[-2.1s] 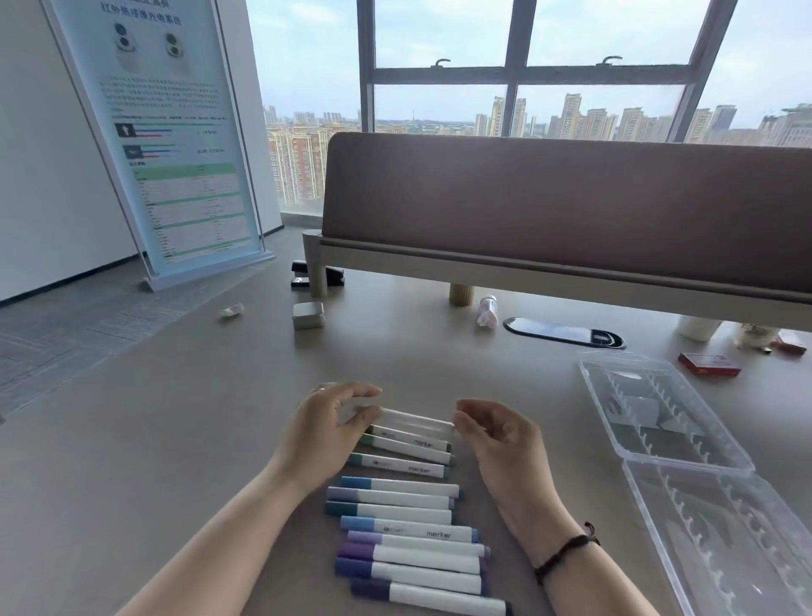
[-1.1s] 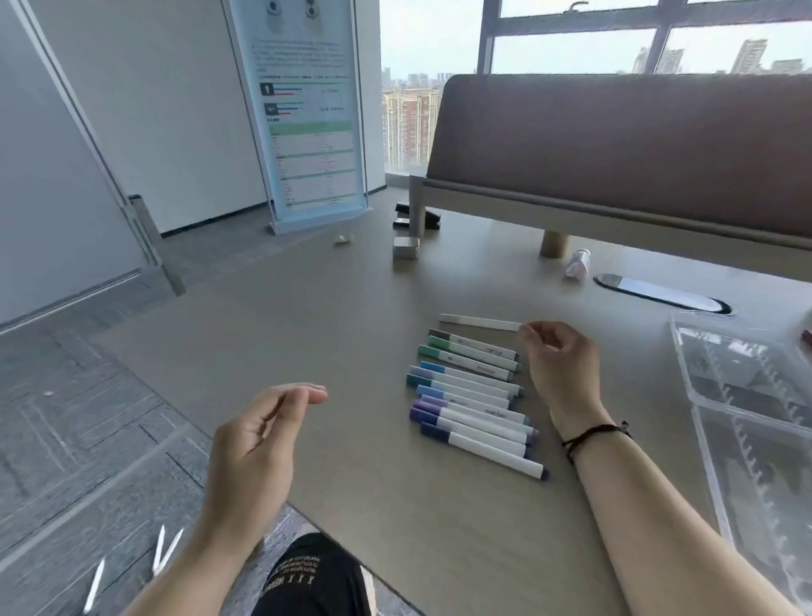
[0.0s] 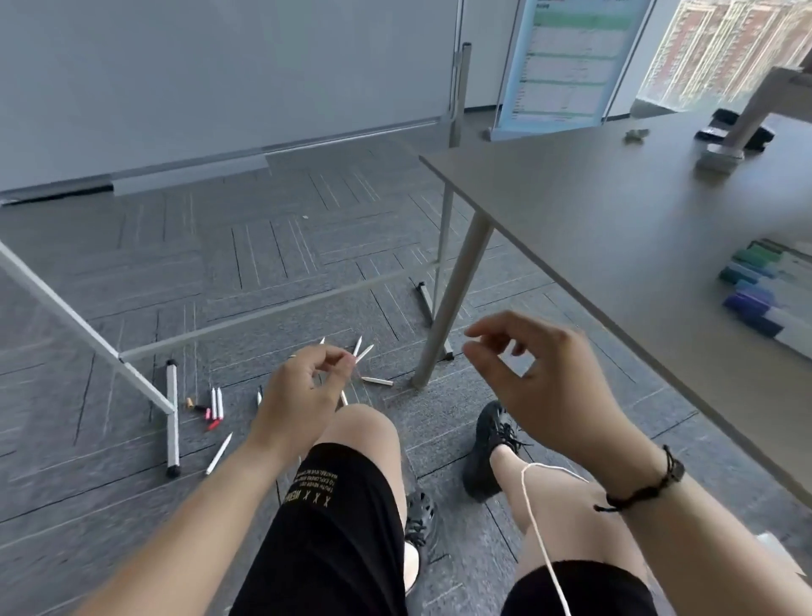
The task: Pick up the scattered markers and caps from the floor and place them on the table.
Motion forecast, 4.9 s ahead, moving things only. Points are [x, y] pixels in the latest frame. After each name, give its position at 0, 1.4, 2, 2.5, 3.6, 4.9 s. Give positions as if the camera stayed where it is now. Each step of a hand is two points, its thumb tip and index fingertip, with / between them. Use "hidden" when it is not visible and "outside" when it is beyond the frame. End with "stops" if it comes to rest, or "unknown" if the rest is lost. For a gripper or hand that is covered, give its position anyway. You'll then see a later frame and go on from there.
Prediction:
white marker with lemon-yellow tip: hidden [340, 400] [340, 400] [342, 399] [328, 388] [340, 388]
white marker with red tip: [377, 381] [377, 381] [377, 381] [377, 381] [377, 381] [333, 391]
left hand: [349, 357]/[353, 362] [263, 377]/[263, 379] [273, 413]/[272, 415] [274, 410]/[275, 413] [301, 411]/[298, 407] [288, 395]/[287, 403]
right hand: [468, 347]/[469, 342] [328, 374]/[332, 374] [345, 399]/[351, 403] [343, 406]/[350, 404] [327, 399]/[323, 397] [337, 399]/[338, 403]

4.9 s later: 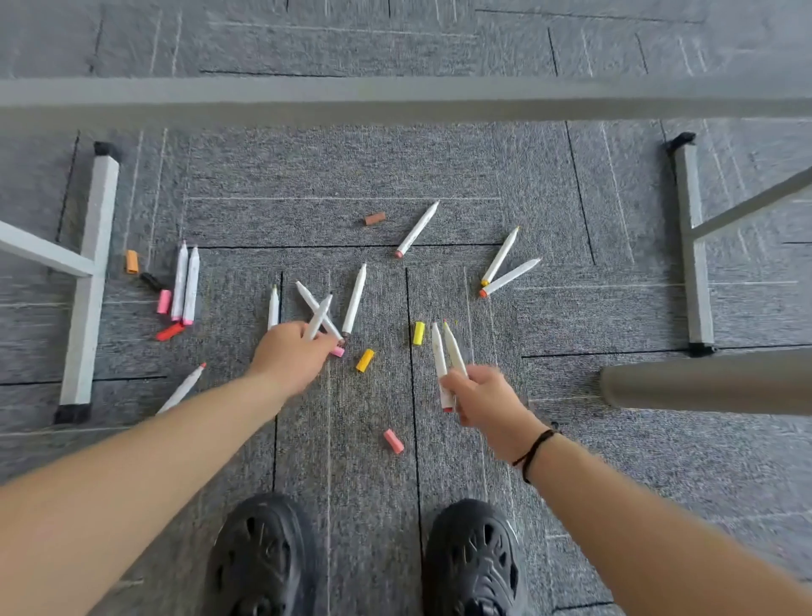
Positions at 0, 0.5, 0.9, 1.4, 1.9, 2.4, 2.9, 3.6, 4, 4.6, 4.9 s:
white marker with lemon-yellow tip: [455, 359] [423, 374] [423, 365] [414, 340] [364, 290] [346, 296] [297, 311] [333, 351] [430, 338] hidden hidden
white marker with red tip: [440, 366] [403, 367] [404, 356] [390, 328] [360, 286] [342, 296] [252, 320] [295, 361] [406, 368] hidden hidden
white marker with grey tip: [318, 318] [328, 304] [316, 312] [266, 349] [179, 373] [95, 408] [145, 394] [177, 357] [252, 334] hidden hidden
white marker with black tip: [315, 306] [315, 298] [304, 322] [252, 351] [196, 367] [111, 400] [153, 386] [171, 363] [237, 338] hidden hidden
white marker with dark brown tip: [355, 298] [355, 298] [355, 298] [355, 298] [355, 298] [340, 282] [248, 317] [298, 338] [395, 329] hidden hidden
white marker with amber tip: [183, 389] [183, 389] [183, 389] [183, 389] [183, 389] [183, 389] [177, 396] [189, 359] [266, 342] hidden hidden
left hand: [336, 334]/[331, 348] [325, 327]/[311, 338] [333, 333]/[340, 340] [300, 356]/[285, 384] [218, 373]/[202, 411] [126, 405]/[122, 426] [174, 416]/[143, 406] [194, 366]/[216, 353] [271, 341]/[305, 348] unknown
right hand: [442, 383]/[442, 396] [409, 399]/[392, 394] [408, 387]/[390, 382] [377, 355]/[391, 390] [346, 313]/[367, 325] [345, 322]/[358, 326] [268, 361]/[252, 352] [294, 361]/[294, 393] [376, 358]/[361, 365] unknown

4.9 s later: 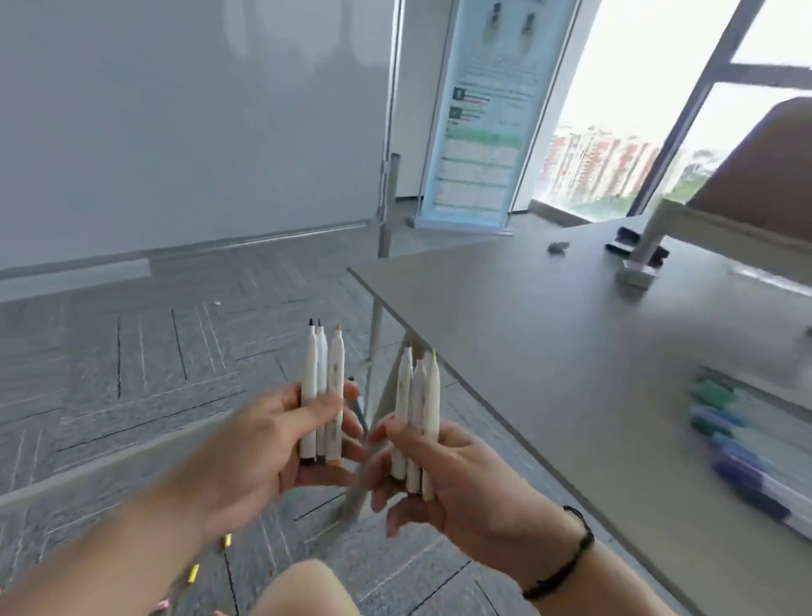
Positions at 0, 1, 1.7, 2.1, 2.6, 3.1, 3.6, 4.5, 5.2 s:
white marker with lemon-yellow tip: [431, 419] [753, 429] [766, 426] [762, 430] hidden hidden hidden hidden hidden
white marker with grey tip: [321, 387] [611, 393] [655, 396] [648, 392] hidden hidden hidden hidden hidden
white marker with black tip: [310, 391] [612, 387] [652, 409] [645, 408] hidden hidden hidden hidden hidden
white marker with dark brown tip: [402, 413] [730, 416] [738, 405] [760, 409] hidden hidden hidden hidden hidden
white marker with amber tip: [335, 395] [611, 397] [657, 387] [649, 384] hidden hidden hidden hidden hidden
white marker with coral tip: [279, 479] [279, 479] [279, 479] [279, 479] [279, 479] [279, 479] [279, 479] [282, 482] [203, 533]
left hand: [339, 397]/[359, 397] [565, 393]/[581, 398] [679, 426]/[630, 363] [501, 409]/[497, 372] [158, 464]/[162, 442] [28, 528]/[30, 516] [112, 536]/[106, 537] [128, 558]/[121, 563] [119, 603]/[113, 598]
right hand: [385, 424]/[366, 443] [754, 447]/[759, 466] [735, 430]/[752, 402] [713, 432]/[738, 376] [203, 454]/[224, 403] [136, 500]/[148, 473] [216, 518]/[223, 500] [278, 485]/[283, 490] [198, 534]/[188, 541]

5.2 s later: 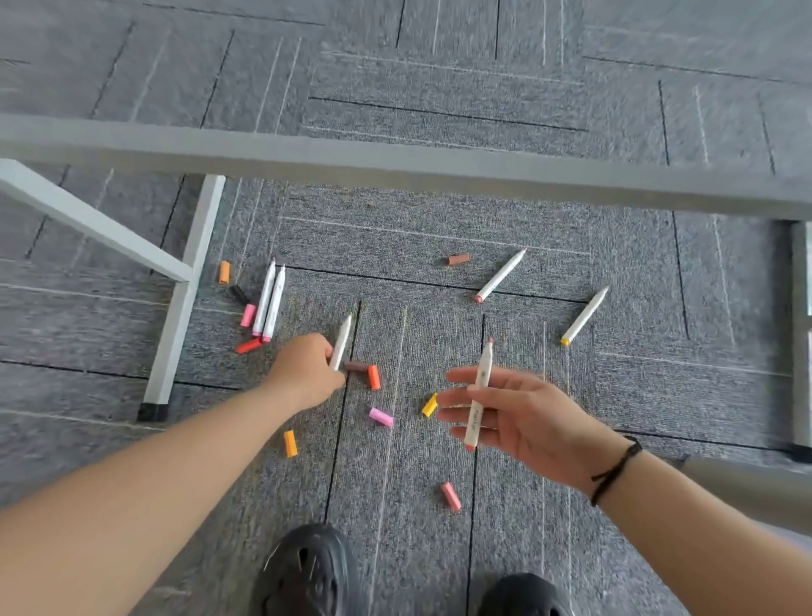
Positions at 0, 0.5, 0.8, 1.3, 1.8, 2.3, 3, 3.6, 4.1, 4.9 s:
white marker with orange tip: [340, 344] [357, 342] [380, 327] [340, 324] [282, 308] [304, 305] [278, 331] [270, 314] [286, 302] [290, 363]
white marker with coral tip: [480, 395] [532, 359] [605, 300] [544, 316] [469, 344] [437, 363] [493, 313] [515, 287] [460, 342] [581, 512]
white marker with golden-yellow tip: [585, 316] [585, 316] [581, 319] [535, 303] [472, 308] [433, 342] [484, 287] [506, 278] [439, 314] [525, 449]
white marker with light brown tip: [500, 276] [500, 276] [500, 276] [500, 276] [500, 276] [500, 276] [500, 276] [492, 284] [428, 312] [479, 405]
white marker with pink tip: [274, 304] [274, 304] [274, 304] [274, 304] [274, 304] [299, 293] [289, 313] [272, 304] [290, 295] [310, 347]
white marker with magenta end: [264, 298] [264, 298] [264, 298] [264, 298] [264, 298] [264, 298] [264, 298] [264, 298] [284, 293] [281, 355]
left hand: [337, 377]/[332, 368] [376, 386]/[398, 358] [395, 373]/[414, 357] [365, 345]/[381, 335] [296, 323]/[291, 340] [294, 321]/[277, 328] [309, 342]/[322, 340] [257, 315]/[256, 337] [271, 314]/[260, 310] [328, 365]/[323, 406]
right hand: [473, 393]/[450, 385] [520, 354]/[503, 352] [566, 310]/[586, 327] [530, 320]/[520, 319] [454, 352]/[459, 340] [421, 384]/[423, 365] [467, 318]/[465, 322] [485, 305]/[498, 308] [422, 343]/[411, 329] [470, 439]/[438, 459]

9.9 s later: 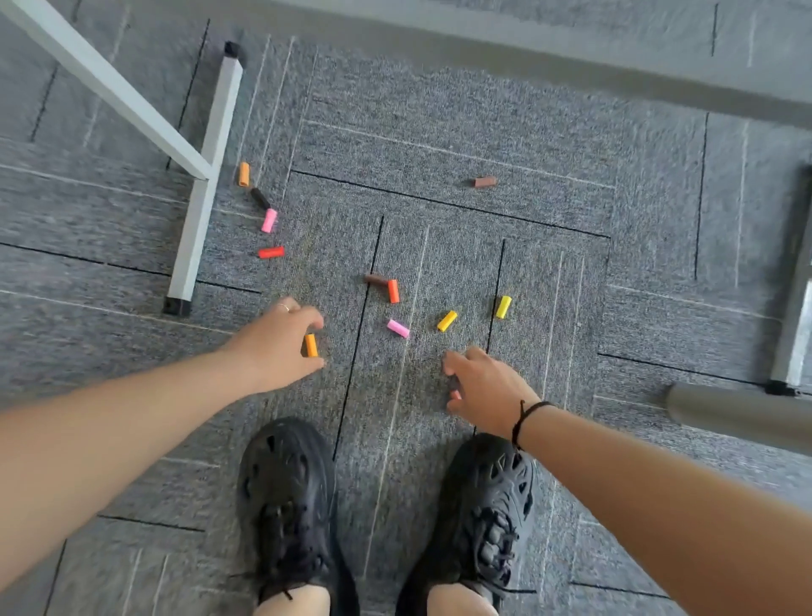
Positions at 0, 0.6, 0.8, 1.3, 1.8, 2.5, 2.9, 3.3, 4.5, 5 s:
coral marker cap: [455, 396] [450, 374] [448, 366] hidden hidden hidden hidden hidden hidden [559, 352]
orange marker cap: [311, 344] [316, 341] [318, 339] [352, 332] [392, 315] [388, 321] [386, 324] [369, 310] hidden [394, 290]
lemon-yellow marker cap: [504, 306] [504, 306] [504, 306] [504, 306] [509, 323] [498, 323] [504, 323] [477, 331] [489, 323] [573, 339]
pink marker cap: [398, 328] [398, 328] [398, 328] [398, 328] [400, 331] [403, 335] [399, 311] [359, 298] hidden [386, 265]
golden-yellow marker cap: [447, 320] [447, 320] [447, 320] [447, 320] [447, 320] [447, 320] [447, 320] [447, 320] [473, 313] [547, 330]
red-orange marker cap: [393, 291] [393, 291] [393, 291] [393, 291] [393, 291] [393, 291] [393, 291] hidden hidden [415, 270]
left hand: [326, 364]/[322, 329] [328, 354]/[324, 326] [318, 350]/[325, 326] [363, 328]/[379, 319] [408, 251]/[436, 289] [410, 331]/[397, 326] [404, 299]/[417, 316] [388, 263]/[412, 295] [376, 290]/[392, 282] [418, 234]/[460, 254]
right hand: [450, 397]/[449, 369] [469, 378]/[462, 359] [451, 362]/[460, 335] [494, 293]/[498, 310] [503, 304]/[525, 300] [485, 295]/[472, 304] [487, 284]/[477, 301] [451, 301]/[450, 325] [470, 282]/[447, 294] [553, 281]/[545, 304]

